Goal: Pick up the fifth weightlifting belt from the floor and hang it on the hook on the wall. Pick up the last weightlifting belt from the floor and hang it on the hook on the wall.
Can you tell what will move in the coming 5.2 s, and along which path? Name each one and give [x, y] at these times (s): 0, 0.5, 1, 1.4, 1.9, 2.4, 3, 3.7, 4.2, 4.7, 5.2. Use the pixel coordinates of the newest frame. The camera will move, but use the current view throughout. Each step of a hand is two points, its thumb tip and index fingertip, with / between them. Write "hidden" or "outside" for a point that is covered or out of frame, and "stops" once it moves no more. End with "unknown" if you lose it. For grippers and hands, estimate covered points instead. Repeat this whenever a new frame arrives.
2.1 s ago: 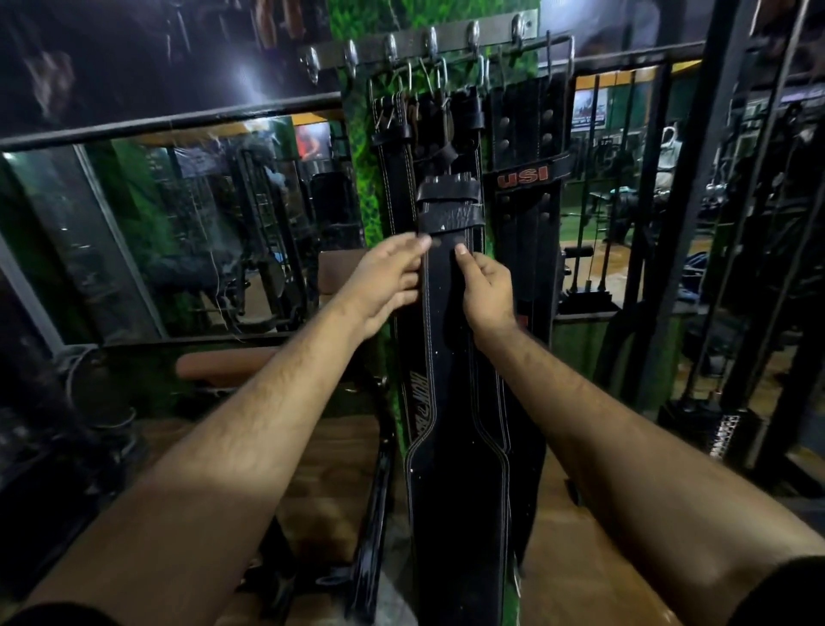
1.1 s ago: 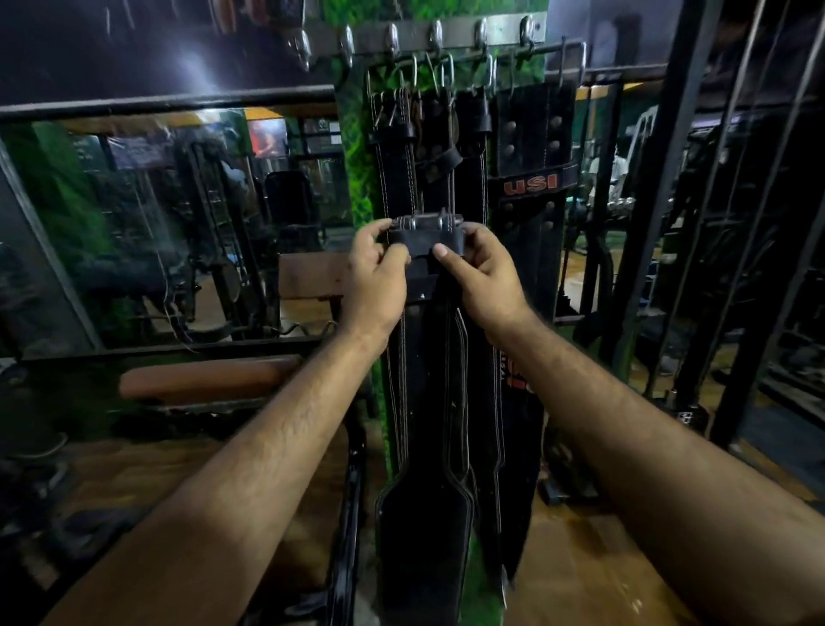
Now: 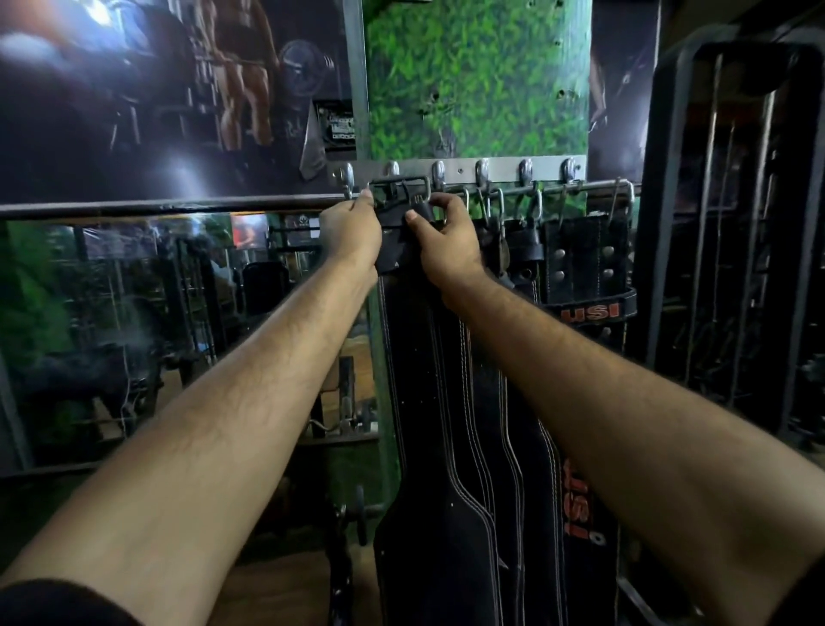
black leather weightlifting belt: [432, 503] [396, 507] [419, 524] [411, 558] [415, 566] outside outside stops
left hand: [370, 189]/[381, 212] [369, 244]/[389, 250] [409, 425]/[405, 428] [398, 530]/[391, 511] outside outside outside outside outside outside outside
right hand: [402, 208]/[421, 200] [404, 277]/[423, 261] [410, 451]/[407, 441] [416, 539]/[424, 518] outside outside outside outside outside outside outside

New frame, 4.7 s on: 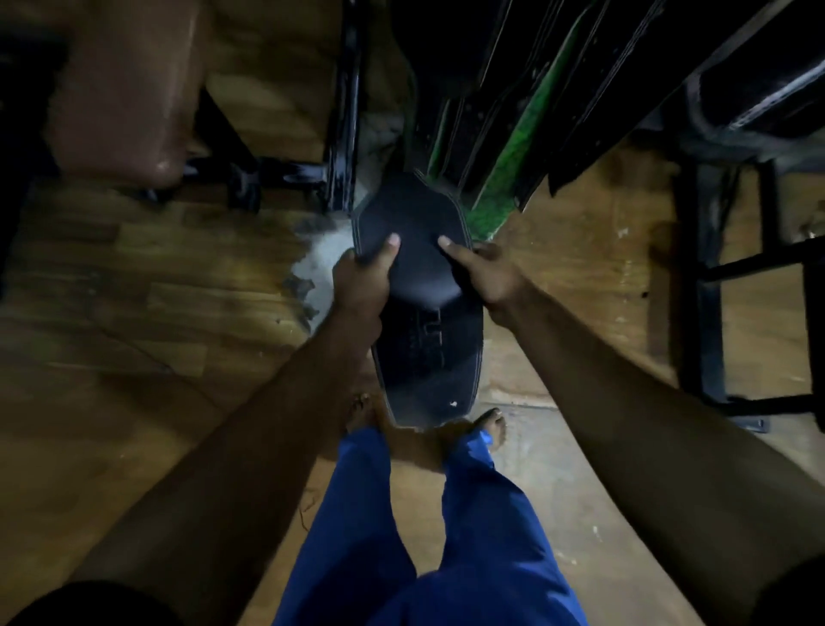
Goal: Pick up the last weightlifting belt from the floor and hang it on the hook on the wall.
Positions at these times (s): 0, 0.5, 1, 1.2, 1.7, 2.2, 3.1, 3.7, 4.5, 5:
black leather weightlifting belt: [423, 310] [488, 233] [473, 126] [467, 128] [495, 102] outside outside outside outside outside
left hand: [401, 237]/[391, 248] [477, 33]/outside unknown
right hand: [439, 238]/[442, 267] outside/[565, 10] unknown

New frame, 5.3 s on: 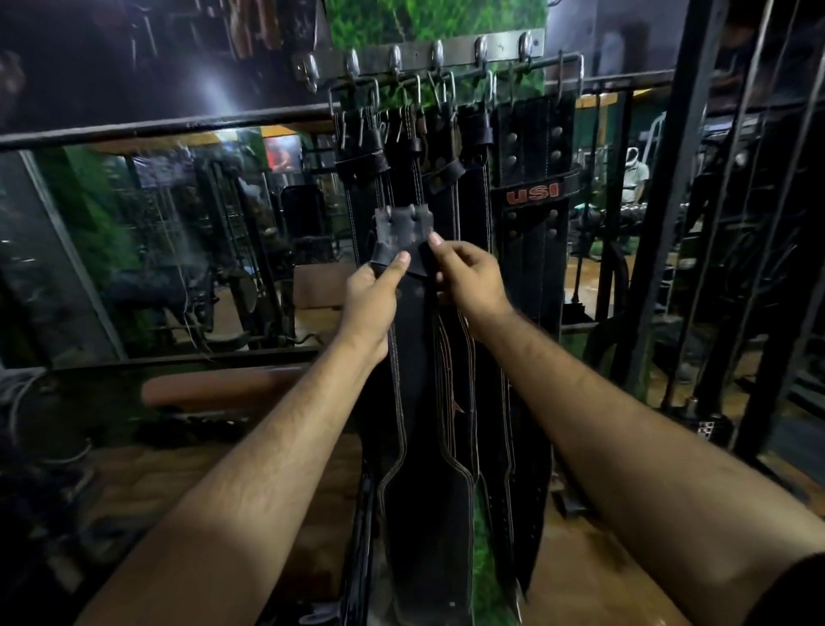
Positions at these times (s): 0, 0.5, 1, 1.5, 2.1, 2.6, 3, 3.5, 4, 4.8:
black leather weightlifting belt: [425, 484] [427, 501] [379, 446] [313, 362] [321, 388] [343, 374] [346, 399] [370, 415] [389, 442] [396, 467]
left hand: [408, 260]/[419, 262] [371, 229]/[367, 266] [320, 181]/[332, 217] [285, 84]/[295, 123] [309, 154]/[322, 176] [339, 240]/[323, 260] [345, 344]/[336, 364] [360, 448]/[356, 437] [378, 505]/[375, 504] [386, 586]/[382, 591]
right hand: [429, 238]/[425, 257] [397, 243]/[399, 240] [348, 189]/[353, 204] [309, 91]/[327, 120] [320, 163]/[339, 169] [336, 251]/[357, 271] [345, 358]/[362, 369] [375, 450]/[384, 439] [388, 518]/[399, 507] [400, 588]/[408, 593]

